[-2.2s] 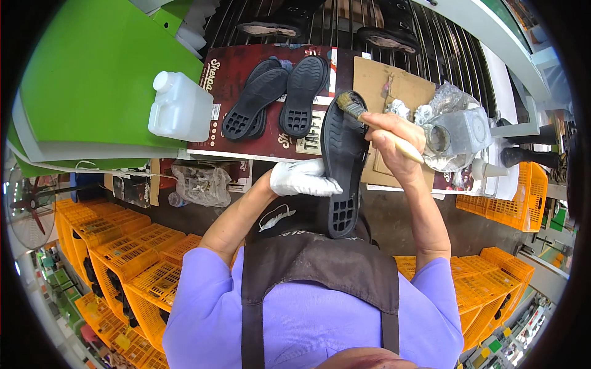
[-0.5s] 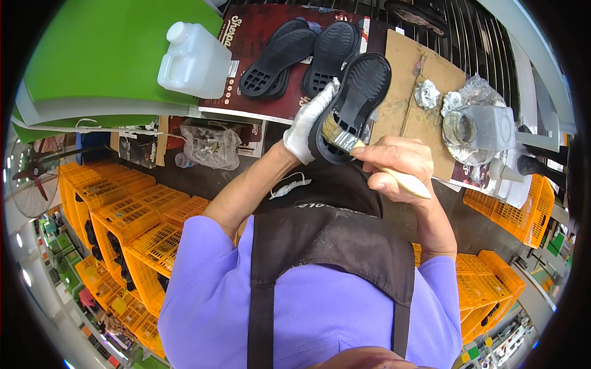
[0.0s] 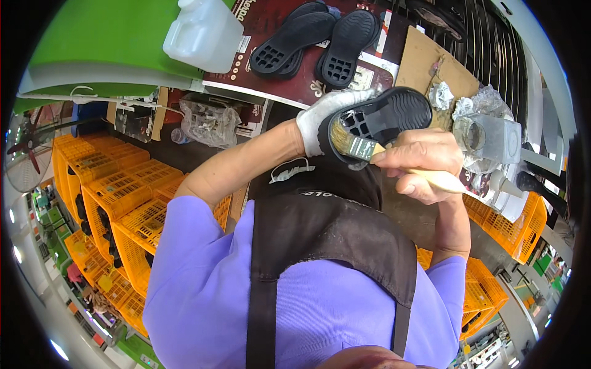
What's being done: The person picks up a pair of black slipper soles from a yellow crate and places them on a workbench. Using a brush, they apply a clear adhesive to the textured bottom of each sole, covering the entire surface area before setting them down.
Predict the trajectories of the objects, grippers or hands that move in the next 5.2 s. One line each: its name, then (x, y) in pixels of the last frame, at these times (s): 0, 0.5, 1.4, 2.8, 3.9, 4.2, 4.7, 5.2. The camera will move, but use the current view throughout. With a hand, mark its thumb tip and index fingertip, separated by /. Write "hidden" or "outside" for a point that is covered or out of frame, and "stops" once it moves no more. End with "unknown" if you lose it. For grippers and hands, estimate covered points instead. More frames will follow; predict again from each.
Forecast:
wooden-handled glue brush: (388, 161) (389, 156) (418, 161) (437, 109) (429, 93) (383, 140) (395, 123) (416, 90)
black rubber sole: (377, 120) (381, 138) (355, 144) (375, 122) (357, 112) (354, 107) (355, 104) (357, 102)
left hand: (364, 90)/(389, 105) (372, 135)/(385, 143) (362, 113)/(373, 133) (373, 113)/(390, 127) (337, 95)/(368, 115) (327, 84)/(367, 100) (335, 83)/(368, 90) (343, 91)/(367, 101)
right hand: (390, 197)/(381, 159) (398, 180)/(383, 165) (426, 173)/(411, 170) (430, 107)/(435, 99) (421, 93)/(424, 84) (384, 157)/(376, 141) (388, 135)/(391, 118) (418, 84)/(405, 89)

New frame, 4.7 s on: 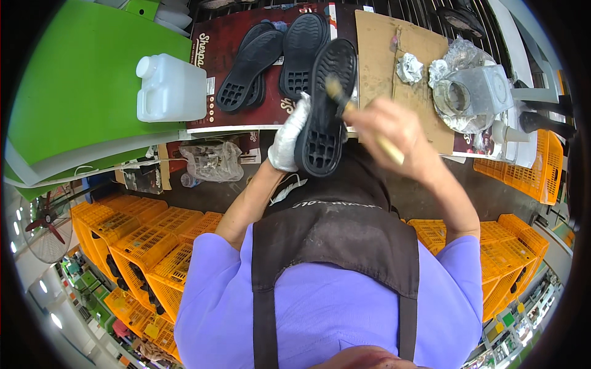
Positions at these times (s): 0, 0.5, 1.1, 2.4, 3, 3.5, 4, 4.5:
wooden-handled glue brush: (360, 117) (371, 77) (413, 135) hidden hidden hidden hidden hidden
left hand: (297, 98)/(330, 92) (304, 103)/(334, 103) (303, 98)/(343, 97) unknown
right hand: (359, 131)/(353, 115) (369, 70)/(361, 79) (413, 147)/(409, 137) unknown

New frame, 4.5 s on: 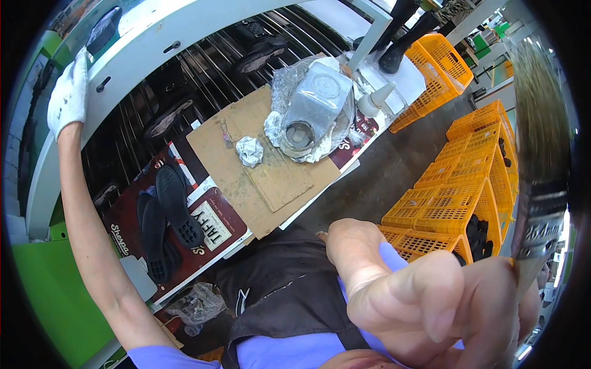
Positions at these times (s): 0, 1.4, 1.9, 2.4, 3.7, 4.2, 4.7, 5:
wooden-handled glue brush: (536, 240) (330, 130) (320, 128) (335, 133) (265, 213) (249, 217) (249, 214) (247, 219)
black rubber sole: (177, 205) (174, 200) (151, 228) (199, 211) (205, 219) (209, 225) (210, 224) (214, 221)
left hand: (81, 58)/(74, 60) (197, 219)/(166, 210) (169, 237)/(153, 220) (181, 227)/(202, 204) (245, 214)/(201, 191) (243, 221)/(215, 189) (247, 219)/(206, 193) (251, 218)/(214, 195)

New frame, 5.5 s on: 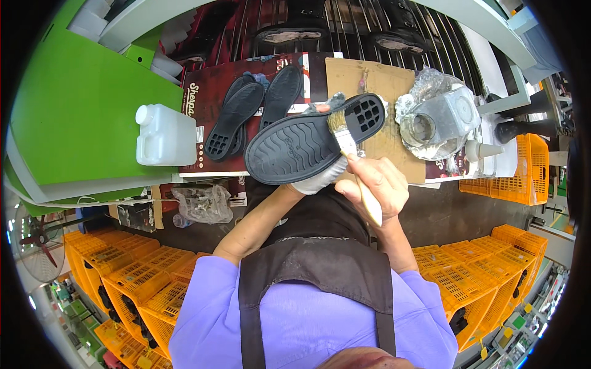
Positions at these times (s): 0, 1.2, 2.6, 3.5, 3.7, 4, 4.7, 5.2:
wooden-handled glue brush: (354, 163) (325, 173) (345, 138) (337, 146) (336, 152) (335, 162) (330, 181) (325, 189)
black rubber sole: (317, 139) (333, 145) (333, 173) (313, 159) (310, 157) (307, 150) (293, 142) (310, 164)
left hand: (351, 160)/(328, 111) (327, 126)/(345, 123) (336, 215)/(351, 193) (288, 161)/(325, 167) (278, 156)/(321, 163) (274, 149)/(317, 153) (266, 135)/(300, 130) (286, 140)/(315, 145)
right hand: (332, 185)/(351, 156) (310, 200)/(323, 164) (346, 148)/(339, 136) (339, 145)/(331, 141) (338, 151)/(329, 147) (335, 160)/(326, 155) (331, 184)/(323, 177) (334, 195)/(322, 185)

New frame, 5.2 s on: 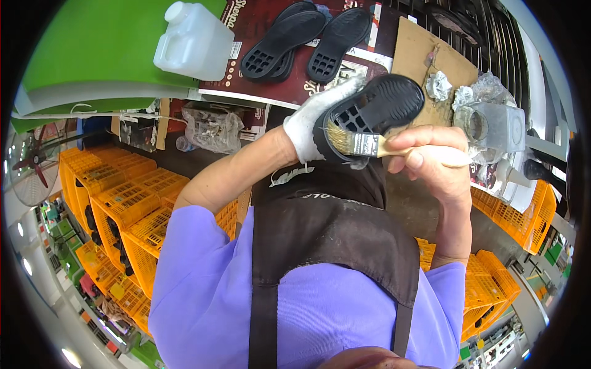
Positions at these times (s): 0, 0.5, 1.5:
wooden-handled glue brush: (395, 148) (382, 149) (443, 149)
black rubber sole: (369, 114) (364, 143) (370, 121)
left hand: (349, 78)/(381, 96) (365, 114)/(382, 138) (347, 86)/(384, 118)
right hand: (407, 159)/(390, 143) (394, 165)/(381, 151) (442, 170)/(441, 157)

